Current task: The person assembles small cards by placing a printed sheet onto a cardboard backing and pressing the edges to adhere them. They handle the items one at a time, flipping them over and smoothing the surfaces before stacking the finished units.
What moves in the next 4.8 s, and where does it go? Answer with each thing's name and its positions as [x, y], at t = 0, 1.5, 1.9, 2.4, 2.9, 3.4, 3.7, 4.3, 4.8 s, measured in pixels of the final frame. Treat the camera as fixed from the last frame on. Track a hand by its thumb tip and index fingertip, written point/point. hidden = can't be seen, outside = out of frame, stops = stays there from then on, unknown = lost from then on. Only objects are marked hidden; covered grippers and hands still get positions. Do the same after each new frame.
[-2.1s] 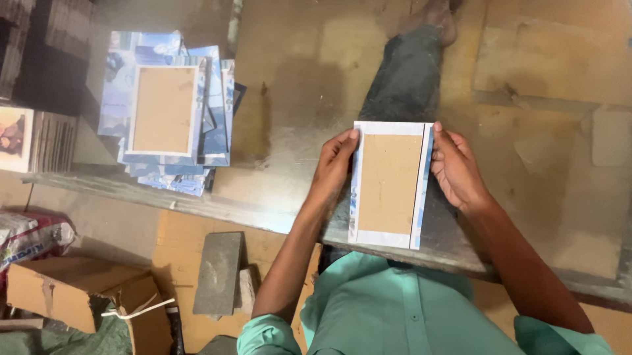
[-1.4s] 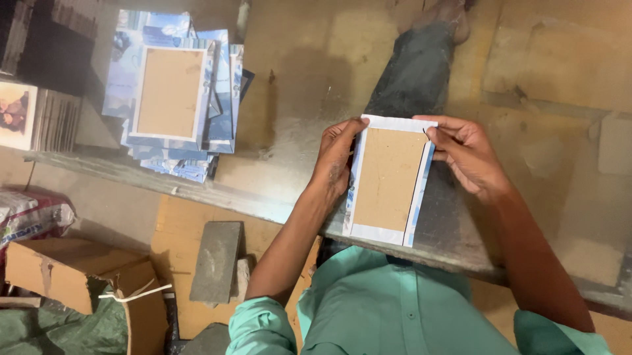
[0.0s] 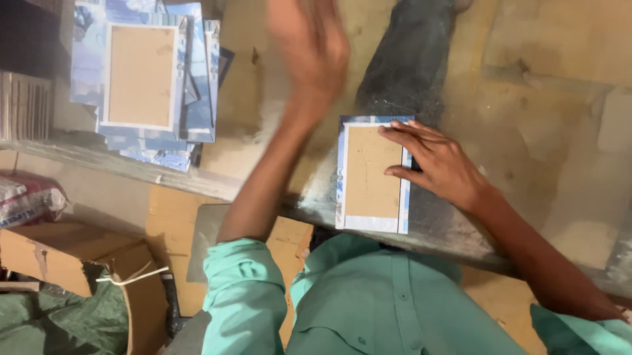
cardboard card with blue printed cover: [375, 175] [368, 175] [418, 107] [412, 164] [401, 165] [393, 172] [399, 175] [398, 174] [392, 168]
left hand: [380, 46]/[388, 14] [379, 99]/[358, 100] [389, 150]/[387, 136] [371, 111]/[392, 124] [368, 108]/[375, 123] [373, 126]/[384, 112] [387, 160]/[395, 128] [366, 55]/[368, 44] [425, 80]/[452, 46]
right hand: [388, 173]/[388, 130] [370, 200]/[392, 119] [485, 112]/[484, 73] [463, 105]/[441, 119] [445, 115]/[434, 121] [424, 138]/[425, 123] [423, 139]/[424, 126] [403, 175]/[402, 139] [395, 172]/[441, 111]

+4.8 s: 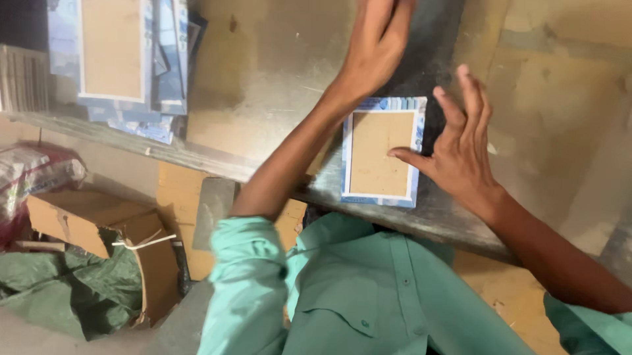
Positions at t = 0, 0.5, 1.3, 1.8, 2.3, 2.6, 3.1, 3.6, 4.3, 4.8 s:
cardboard card with blue printed cover: [382, 152] [367, 162] [124, 44] stops
cardboard card with blue printed cover: hidden hidden outside outside outside [478, 10] [472, 42] [456, 42] [436, 53] [436, 49]
stack of blue printed sheets with cardboard backings: hidden hidden outside outside outside [482, 12] [474, 42] [460, 43] [438, 63] [449, 63]
left hand: [427, 54]/[456, 14] [406, 86]/[388, 57] [140, 32]/outside outside outside [428, 44]/[436, 32] [462, 126]/[495, 97] [514, 98]/[519, 66] [472, 84]/[471, 82] [454, 75]/[453, 72]
right hand: [392, 155]/[441, 89] [383, 203]/[387, 126] [395, 170]/[422, 109] [391, 173]/[410, 110] [397, 161]/[419, 101] [471, 92]/[476, 45] [521, 84]/[494, 101] [517, 101]/[496, 107] [512, 115]/[490, 112] [480, 115]/[510, 85]

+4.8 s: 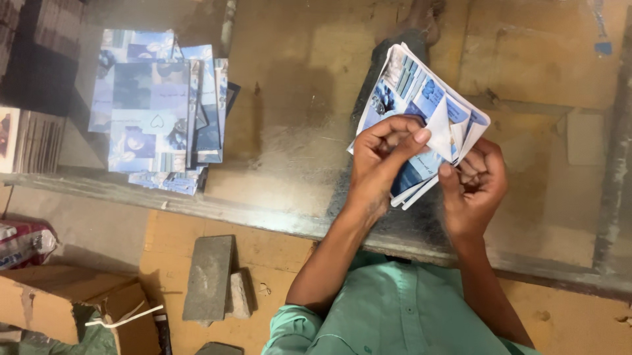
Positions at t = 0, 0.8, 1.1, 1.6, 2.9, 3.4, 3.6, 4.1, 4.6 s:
cardboard card with blue printed cover: [410, 118] [286, 148] [343, 177] [356, 199] [344, 160] [341, 180] [344, 171] stops
cardboard card with blue printed cover: hidden [480, 85] [466, 86] stops
stack of blue printed sheets with cardboard backings: [422, 128] [480, 87] [466, 88] stops
left hand: [424, 135]/[423, 133] [217, 171]/[235, 162] [263, 167]/[279, 153] [337, 200]/[362, 177] [315, 189]/[320, 185] [323, 175]/[334, 154] [325, 164]/[326, 139] [309, 184]/[310, 157] [259, 194]/[261, 172]
right hand: [448, 164]/[464, 141] [553, 67]/[550, 70] [401, 193]/[385, 164] [370, 184]/[369, 160] [361, 183]/[379, 139] [362, 166]/[361, 142] [365, 156]/[363, 140] [359, 181]/[377, 127] [360, 180]/[381, 128]

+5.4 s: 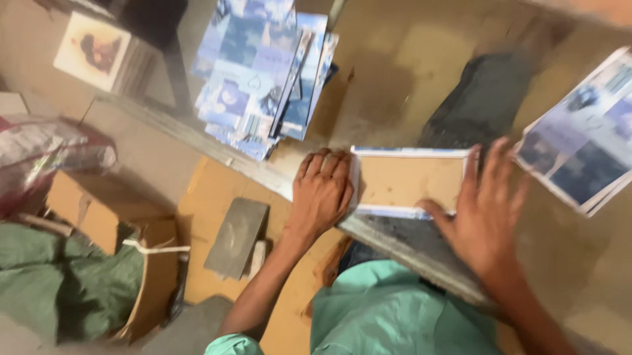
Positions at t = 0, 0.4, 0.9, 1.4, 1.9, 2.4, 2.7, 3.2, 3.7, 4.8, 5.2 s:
cardboard card with blue printed cover: [412, 182] [391, 188] [403, 206] [402, 203] [408, 200] [409, 199] [401, 196] [400, 198] [390, 194] [428, 180] [430, 185]
left hand: [352, 181]/[351, 150] [375, 173]/[368, 181] [370, 142]/[388, 146] [375, 145]/[381, 147] [393, 168]/[397, 122] [399, 152]/[395, 156] [425, 88]/[440, 64] [466, 110]/[491, 80] [424, 115]/[414, 99] [383, 137]/[400, 139] [393, 135]/[405, 144]
right hand: [417, 205]/[468, 151] [414, 198]/[471, 145] [460, 147]/[429, 147] [445, 152]/[428, 161] [423, 161]/[422, 148] [411, 211]/[418, 153] [404, 207]/[414, 168] [400, 207]/[450, 150] [381, 222]/[420, 157] [479, 142]/[460, 146] [479, 142]/[469, 149]

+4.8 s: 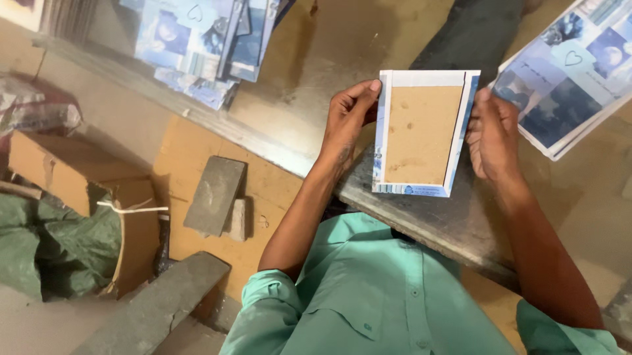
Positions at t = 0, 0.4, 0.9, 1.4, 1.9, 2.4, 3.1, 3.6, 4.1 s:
cardboard card with blue printed cover: [422, 134] [423, 140] [416, 146] [395, 164] [397, 163] [392, 163] [376, 165] [312, 27] outside
left hand: [376, 83]/[394, 87] [387, 81]/[400, 93] [391, 91]/[395, 92] [382, 146]/[393, 92] [385, 145]/[394, 132] [421, 89]/[445, 63] [451, 71]/[454, 48] [232, 23]/[237, 17] [199, 48]/[197, 39]
right hand: [481, 93]/[459, 98] [480, 94]/[469, 102] [462, 102]/[457, 104] [421, 133]/[424, 120] [406, 168]/[410, 112] [399, 159]/[408, 124] [381, 170]/[427, 102] [420, 149]/[467, 99] [496, 90]/[501, 82]

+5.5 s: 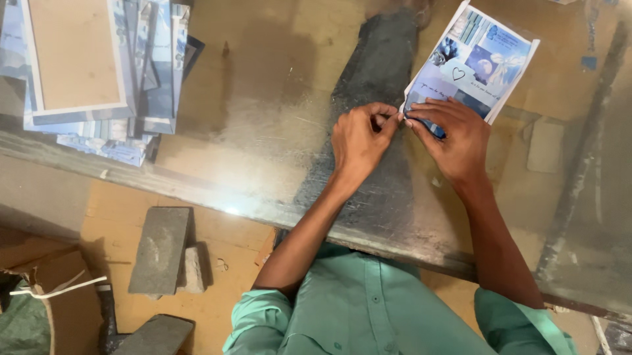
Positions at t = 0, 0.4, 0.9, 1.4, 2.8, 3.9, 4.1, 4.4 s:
cardboard card with blue printed cover: [469, 73] [472, 74] [478, 72] [514, 135] [318, 162] [319, 162] [320, 165] [311, 165]
left hand: [395, 117]/[394, 115] [392, 115]/[393, 114] [391, 115]/[391, 114] [412, 149]/[358, 71] [286, 141]/[292, 124] [300, 171]/[316, 140] [302, 171]/[315, 146] [321, 159]/[318, 134]
right hand: [410, 122]/[414, 111] [412, 120]/[416, 112] [449, 104]/[455, 102] outside/[613, 111] [363, 142]/[355, 114] [332, 167]/[325, 126] [319, 178]/[309, 133] [334, 170]/[347, 113]

